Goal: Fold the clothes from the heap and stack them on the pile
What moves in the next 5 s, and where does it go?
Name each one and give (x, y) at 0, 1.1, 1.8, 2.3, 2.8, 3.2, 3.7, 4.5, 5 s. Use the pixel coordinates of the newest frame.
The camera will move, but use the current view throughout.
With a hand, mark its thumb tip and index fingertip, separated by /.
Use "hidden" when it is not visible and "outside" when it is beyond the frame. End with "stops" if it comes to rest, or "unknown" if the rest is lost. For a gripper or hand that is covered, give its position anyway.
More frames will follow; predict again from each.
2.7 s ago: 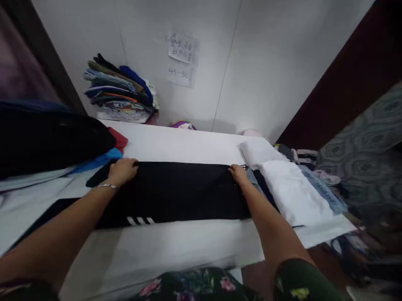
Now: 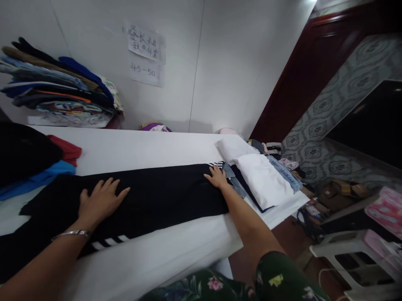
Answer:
left hand: (126, 187)/(120, 181) (125, 188)/(119, 180) (126, 188)/(120, 181) (126, 188)/(119, 180) (127, 187)/(120, 181) (127, 188)/(120, 181) (126, 189)/(121, 181) (46, 199)/(37, 204) (54, 195)/(53, 199)
right hand: (205, 174)/(210, 167) (230, 168)/(231, 164) (214, 171)/(212, 165) (211, 170)/(214, 165) (226, 176)/(225, 173) (224, 192)/(223, 184) (160, 198)/(160, 183) (160, 205)/(159, 192) (162, 204)/(163, 191)

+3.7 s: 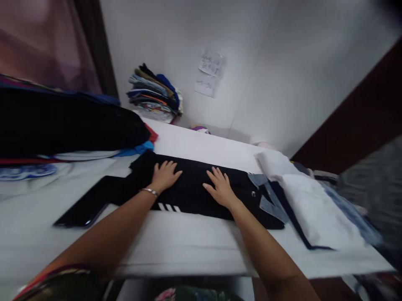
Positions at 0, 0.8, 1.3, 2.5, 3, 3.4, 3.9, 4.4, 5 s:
black garment with white stripes and denim collar: (195, 188) (195, 190) (193, 189) (191, 190) (192, 187) (191, 186) (192, 188) (187, 186) (188, 187)
left hand: (180, 171)/(177, 164) (139, 161)/(133, 163) (143, 160)/(140, 163) (147, 163)/(138, 158) (134, 194)/(138, 185) (129, 191)/(136, 191) (122, 193)/(129, 190) (122, 188)/(123, 181) (132, 180)/(140, 169)
right hand: (205, 187)/(206, 174) (201, 193)/(201, 182) (203, 193)/(204, 182) (196, 206)/(192, 193) (190, 212)/(185, 202) (192, 210)/(187, 211) (192, 217)/(189, 214) (188, 212)/(186, 213) (190, 224)/(185, 210)

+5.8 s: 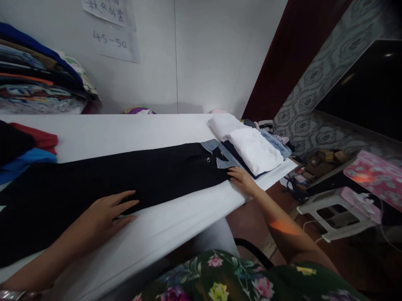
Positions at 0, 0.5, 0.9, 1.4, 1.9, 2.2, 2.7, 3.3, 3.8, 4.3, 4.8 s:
left hand: (133, 216)/(138, 203) (135, 207)/(138, 203) (131, 199)/(136, 197) (128, 197)/(132, 195) (132, 200)/(135, 196) (133, 203)/(138, 199) (127, 204)/(139, 198) (123, 207)/(140, 199) (136, 207)/(142, 194) (138, 207)/(141, 207) (133, 202)/(133, 200)
right hand: (231, 177)/(226, 174) (227, 175)/(222, 171) (225, 169)/(224, 172) (224, 173)/(221, 172) (225, 163)/(223, 164) (220, 166)/(220, 166) (215, 163)/(216, 165) (202, 162)/(203, 162) (202, 162)/(201, 159) (192, 163)/(192, 161) (190, 188)/(184, 175)

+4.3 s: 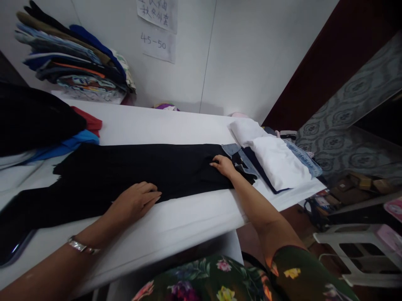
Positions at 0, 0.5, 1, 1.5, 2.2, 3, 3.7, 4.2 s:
black garment with white stripes and denim collar: (160, 171) (160, 172) (161, 172) (163, 172) (163, 174) (163, 174) (163, 174) (168, 179)
left hand: (158, 198)/(161, 199) (155, 192)/(154, 190) (145, 186)/(143, 184) (143, 183)/(146, 175) (139, 185)/(139, 187) (140, 188)/(145, 182) (145, 186)/(146, 184) (137, 183)/(140, 184)
right hand: (210, 164)/(211, 162) (207, 190)/(203, 175) (225, 183)/(222, 173) (222, 162)/(216, 157) (216, 161)/(209, 161) (211, 148)/(209, 142) (221, 151)/(223, 147) (213, 154)/(215, 148)

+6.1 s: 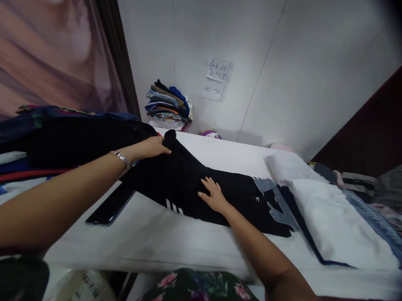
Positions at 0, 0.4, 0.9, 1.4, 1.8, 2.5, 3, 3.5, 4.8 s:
black garment with white stripes and denim collar: (195, 186) (218, 189) (235, 199) (239, 198) (242, 198) (246, 200) (245, 200) (234, 195) (214, 199)
left hand: (171, 153)/(168, 146) (223, 154)/(221, 147) (259, 181)/(256, 174) (259, 198)/(258, 184) (229, 190)/(230, 181) (232, 200)/(231, 188) (226, 179)/(223, 174) (215, 168)/(210, 159) (192, 165)/(192, 164)
right hand: (198, 193)/(200, 179) (225, 167)/(220, 159) (269, 183)/(256, 176) (267, 188)/(256, 188) (271, 195)/(270, 186) (279, 195)/(284, 182) (280, 208)/(283, 199) (268, 206)/(270, 195) (247, 186)/(250, 178)

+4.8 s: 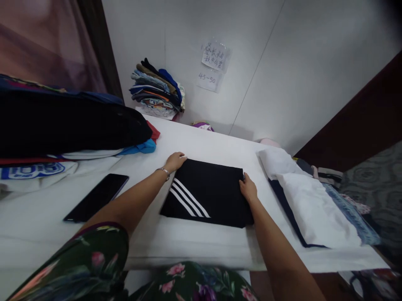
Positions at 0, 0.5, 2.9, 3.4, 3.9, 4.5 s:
black garment with white stripes and denim collar: (209, 192) (211, 193) (209, 189) (211, 193) (215, 196) (213, 197)
left hand: (187, 158)/(186, 157) (194, 194)/(195, 181) unknown
right hand: (241, 180)/(244, 172) (229, 192)/(230, 182) (248, 190)/(250, 180) (250, 193)/(255, 185) (246, 185)/(249, 174) (240, 182)/(243, 176)

